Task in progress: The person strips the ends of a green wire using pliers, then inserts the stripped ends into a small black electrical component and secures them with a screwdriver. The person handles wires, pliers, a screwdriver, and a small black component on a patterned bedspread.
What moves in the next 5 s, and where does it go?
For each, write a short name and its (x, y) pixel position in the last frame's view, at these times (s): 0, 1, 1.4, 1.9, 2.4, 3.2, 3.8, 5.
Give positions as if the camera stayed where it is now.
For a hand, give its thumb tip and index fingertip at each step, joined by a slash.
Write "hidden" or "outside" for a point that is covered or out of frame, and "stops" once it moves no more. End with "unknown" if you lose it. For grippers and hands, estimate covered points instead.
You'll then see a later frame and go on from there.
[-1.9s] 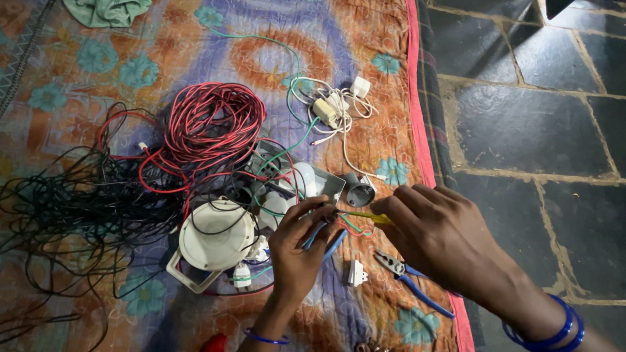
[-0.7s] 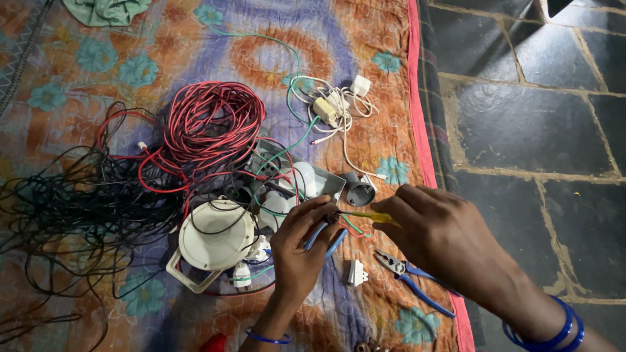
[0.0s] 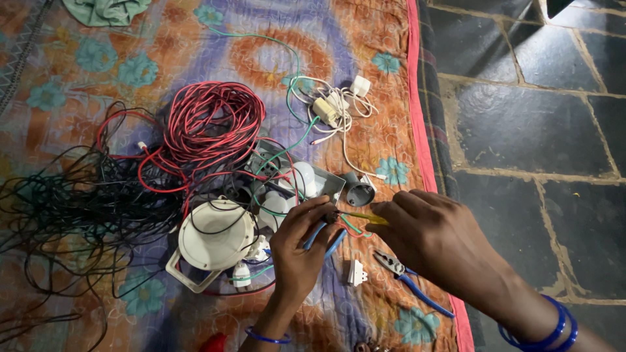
yellow screwdriver: (371, 217) (372, 216) (374, 219) (421, 225) (461, 231) (435, 213) (431, 235) (431, 235)
green wire: (296, 114) (296, 114) (296, 114) (296, 114) (296, 114) (296, 114) (296, 114) (363, 181)
black bulb holder body with terminals: (330, 214) (328, 213) (331, 213) (360, 213) (402, 211) (394, 209) (393, 227) hidden
left hand: (334, 226)/(329, 205) (334, 225)/(326, 203) (334, 224)/(326, 200) (352, 225)/(353, 199) (391, 223)/(397, 198) (390, 224)/(389, 197) (393, 236)/(390, 209) (353, 171)/(364, 166)
right hand: (376, 231)/(382, 217) (369, 232)/(382, 215) (379, 230)/(383, 215) (409, 234)/(415, 219) (442, 237)/(453, 226) (431, 222)/(436, 210) (393, 218)/(376, 242) (434, 227)/(417, 234)

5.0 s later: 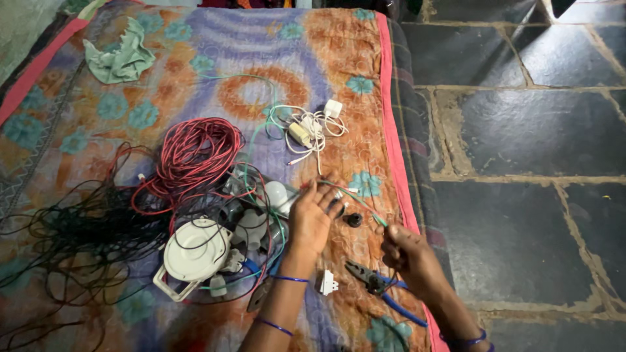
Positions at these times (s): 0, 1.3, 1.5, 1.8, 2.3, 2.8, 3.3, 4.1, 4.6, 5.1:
green wire: (342, 190) (409, 155) (404, 169) (380, 179) (355, 190) (381, 143) (310, 101) (369, 104) (369, 66) (338, 89)
small round black cap: (354, 220) (354, 220) (354, 220) (354, 203) (353, 169) (350, 185) (289, 80) (273, 84) (263, 86) outside
left hand: (310, 180)/(324, 175) (367, 225)/(367, 221) (340, 220)/(341, 205) (361, 220)/(363, 217) (359, 148)/(368, 157) (371, 181)/(364, 174) (286, 23)/(319, 68) (388, 157)/(368, 162) (255, 44)/(261, 84) outside
right hand: (394, 227)/(380, 235) (416, 206)/(408, 197) (414, 217)/(406, 211) (402, 226)/(393, 214) (381, 251)/(372, 236) (439, 13)/(397, 45) (321, 122)/(318, 131) outside/(300, 5) outside outside

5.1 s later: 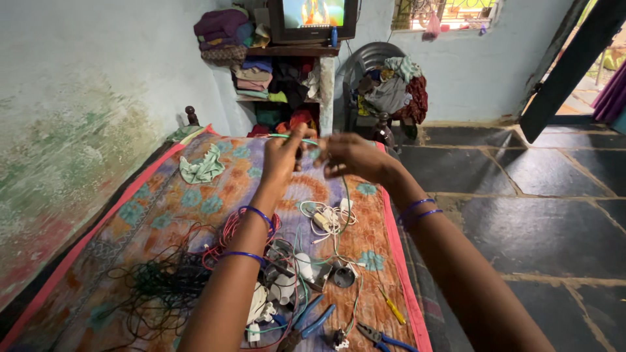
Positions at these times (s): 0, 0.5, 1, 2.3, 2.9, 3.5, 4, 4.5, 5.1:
green wire: (347, 196) (382, 186) (356, 200) (361, 206) (362, 213) (373, 219) (374, 219) (373, 218) (371, 212)
small round black cap: (298, 154) (274, 149) (263, 152) (269, 166) (263, 160) hidden hidden hidden hidden
left hand: (299, 123)/(311, 133) (227, 128)/(278, 125) (217, 132)/(263, 130) (278, 139)/(281, 131) (285, 143)/(285, 140) (290, 157)/(286, 156) (286, 166)/(283, 164) (289, 164)/(284, 160) (291, 170)/(286, 172)
right hand: (323, 148)/(315, 152) (334, 124)/(337, 129) (297, 135)/(305, 132) (299, 136)/(302, 129) (292, 145)/(294, 140) (298, 153)/(299, 152) (299, 159)/(302, 155) (301, 157)/(304, 156) (305, 161)/(309, 162)

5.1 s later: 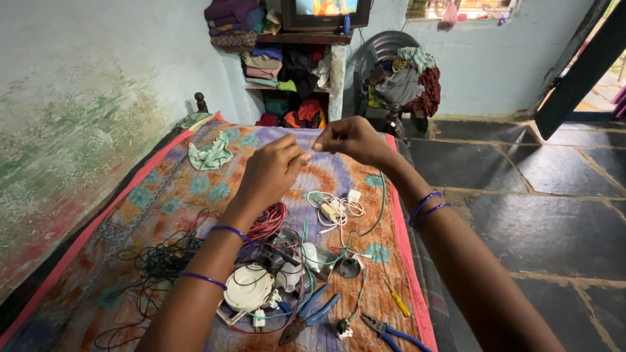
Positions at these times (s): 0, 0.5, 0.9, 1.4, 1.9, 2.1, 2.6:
green wire: (383, 200) (380, 195) (379, 194) (363, 215) (361, 217) (360, 217) (349, 213)
small round black cap: hidden (275, 156) (265, 160) (273, 156) (281, 152) (281, 143) (285, 139)
left hand: (304, 155)/(299, 158) (299, 153)/(295, 155) (237, 127)/(266, 136) (240, 129)/(269, 133) (268, 138)/(260, 122) (271, 133)/(255, 121) (265, 129)/(260, 114)
right hand: (318, 146)/(322, 148) (317, 142)/(320, 144) (319, 140)/(318, 137) (294, 154)/(294, 150) (290, 145)/(298, 145) (295, 150)/(296, 145) (300, 139)/(305, 140)

